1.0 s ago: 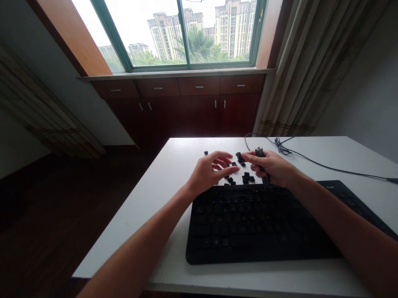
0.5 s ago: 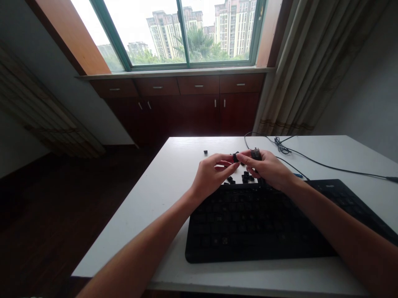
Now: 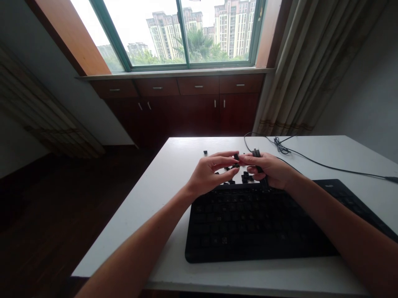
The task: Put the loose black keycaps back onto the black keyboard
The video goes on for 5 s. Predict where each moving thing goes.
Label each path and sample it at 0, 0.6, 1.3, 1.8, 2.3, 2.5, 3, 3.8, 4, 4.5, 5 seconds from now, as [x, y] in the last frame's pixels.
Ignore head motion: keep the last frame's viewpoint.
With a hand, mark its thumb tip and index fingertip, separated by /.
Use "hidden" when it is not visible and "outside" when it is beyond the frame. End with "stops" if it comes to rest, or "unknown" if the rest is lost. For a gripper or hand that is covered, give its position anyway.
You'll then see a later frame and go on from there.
black handheld tool with metal tip: [260, 166] [261, 161] [260, 162] [240, 178] [236, 191] [236, 191] [237, 186] [239, 160] [245, 175] [246, 180] [254, 171]
black keycap: [236, 156] [237, 158] [236, 158] [224, 182] [219, 190] [220, 191] [220, 192] hidden hidden hidden hidden
black keycap: hidden hidden [224, 155] [220, 155] [219, 155] [218, 156] [213, 155] [217, 163] [218, 165] [221, 172] [229, 165]
left hand: [238, 172]/[242, 163] [237, 165]/[238, 159] [229, 160]/[227, 153] [223, 159]/[221, 153] [222, 159]/[222, 154] [221, 159]/[221, 154] [216, 157]/[217, 151] [210, 160]/[215, 154] [213, 171]/[221, 167] [216, 169]/[224, 173] [226, 165]/[233, 168]
right hand: [240, 157]/[238, 161] [240, 155]/[236, 156] [239, 160]/[236, 158] [226, 185]/[223, 179] [226, 195]/[219, 193] [227, 194]/[222, 192] [223, 195]/[222, 189] [213, 157]/[230, 174] [226, 174]/[225, 166] [228, 180]/[223, 170] [234, 173]/[232, 166]

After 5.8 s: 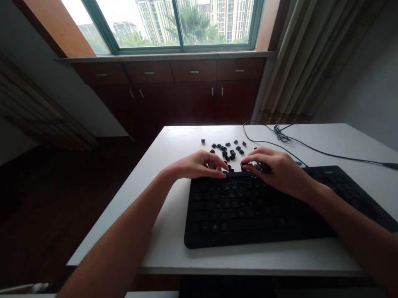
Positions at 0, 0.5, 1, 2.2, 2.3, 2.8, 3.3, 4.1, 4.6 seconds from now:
black handheld tool with metal tip: [263, 167] [270, 161] [256, 177] [258, 179] [259, 179] [258, 183] [287, 152] [264, 133] [242, 149]
black keycap: [244, 166] [251, 158] [239, 176] [238, 177] [238, 178] [238, 180] [235, 181] hidden hidden
left hand: [226, 178]/[228, 172] [222, 161]/[218, 160] [216, 156]/[198, 162] [215, 154]/[199, 163] [214, 154]/[199, 163] [215, 154]/[199, 163] [215, 154]/[199, 163] [215, 165]/[210, 158] [211, 152]/[216, 148]
right hand: [249, 168]/[242, 163] [253, 162]/[248, 156] [244, 179]/[239, 176] [248, 182]/[239, 179] [249, 181]/[239, 178] [258, 183]/[240, 182] [254, 148]/[271, 166] [243, 132]/[250, 143] [238, 153]/[230, 149]

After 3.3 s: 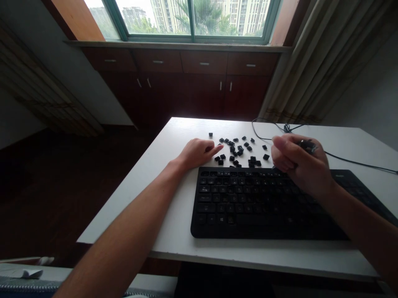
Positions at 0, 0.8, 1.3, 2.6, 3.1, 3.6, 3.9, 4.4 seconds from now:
black handheld tool with metal tip: [307, 147] [280, 128] [251, 145] [287, 153] [287, 156] [288, 158] [285, 155] [285, 165]
black keycap: hidden hidden hidden [240, 146] [243, 144] [256, 155] [256, 155] [240, 150]
black keycap: hidden hidden hidden [264, 147] [264, 146] [267, 153] [264, 156] [258, 156]
left hand: [223, 148]/[206, 156] [223, 159]/[217, 151] [219, 145]/[224, 142] [239, 139]/[245, 145] [239, 145]/[243, 140] [261, 161]/[262, 146] [261, 165]/[267, 151] [246, 160]/[246, 149]
right hand: [271, 142]/[286, 162] [257, 126]/[263, 138] [246, 149]/[238, 144] [267, 146]/[259, 146] [268, 143]/[260, 143] [269, 146]/[264, 153] [262, 159]/[262, 157] [264, 152]/[260, 161]

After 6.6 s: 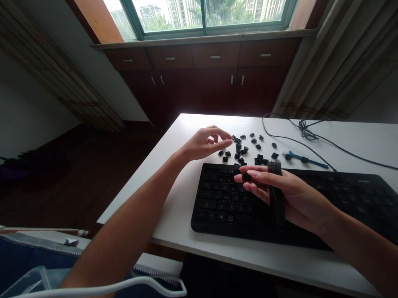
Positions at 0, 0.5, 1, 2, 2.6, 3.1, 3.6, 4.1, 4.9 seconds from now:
black handheld tool with metal tip: [276, 193] [273, 193] [260, 222] [262, 243] [260, 249] [258, 242] [254, 243] [258, 254] [260, 258]
black keycap: [246, 176] [244, 177] [226, 214] [227, 229] [229, 231] [228, 225] [225, 226] [225, 235] [224, 238]
left hand: [230, 145]/[232, 141] [238, 189]/[248, 173] [221, 222]/[228, 210] [221, 237]/[226, 225] [226, 242]/[233, 227] [223, 235]/[227, 219] [220, 234]/[225, 221] [223, 243]/[226, 228] [222, 245]/[226, 232]
right hand: [250, 173]/[241, 170] [248, 175]/[245, 176] [227, 214]/[225, 208] [244, 230]/[231, 222] [237, 241]/[231, 228] [241, 225]/[232, 225] [240, 227]/[230, 224] [245, 237]/[233, 234] [247, 242]/[232, 237]

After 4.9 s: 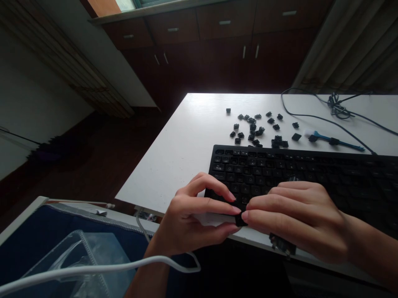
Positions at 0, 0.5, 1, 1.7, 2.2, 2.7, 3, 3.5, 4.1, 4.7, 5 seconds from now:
black handheld tool with metal tip: [283, 243] [283, 242] [275, 246] [277, 234] hidden outside outside outside hidden outside [349, 120]
black keycap: [240, 219] [240, 220] hidden hidden outside outside outside outside hidden hidden hidden
left hand: [236, 226]/[242, 214] [237, 226]/[241, 216] [233, 214]/[244, 206] [226, 207]/[241, 201] [390, 223]/outside [250, 126]/[258, 120] [256, 132]/[261, 128] [261, 140]/[261, 138] [260, 142]/[262, 142] [246, 126]/[249, 121] [240, 127]/[237, 124]
right hand: [266, 226]/[249, 220] [265, 225]/[248, 219] [256, 224]/[234, 214] [253, 223]/[239, 209] outside outside outside outside outside outside [330, 124]/[322, 123]

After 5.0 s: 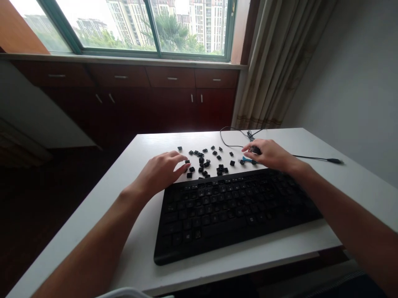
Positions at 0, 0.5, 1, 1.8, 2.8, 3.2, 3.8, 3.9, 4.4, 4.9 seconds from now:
black handheld tool with metal tip: [255, 150] [242, 155] [238, 166] [237, 168] [235, 174] [217, 194] [214, 196] stops
black keycap: [233, 163] [232, 162] [217, 168] [211, 169] [208, 174] [197, 184] [194, 193] stops
left hand: [190, 165]/[189, 162] [193, 165]/[193, 161] [212, 178]/[216, 165] [211, 175]/[215, 164] [203, 171]/[207, 172] [191, 186]/[194, 183] [193, 174]/[195, 170] stops
right hand: [247, 154]/[244, 153] [233, 162]/[235, 162] [221, 171]/[215, 167] [221, 175]/[211, 164] [214, 182]/[212, 175] [206, 198]/[197, 197] [205, 199]/[195, 198] [203, 200]/[195, 199] [204, 201]/[196, 201] [207, 199]/[196, 200]

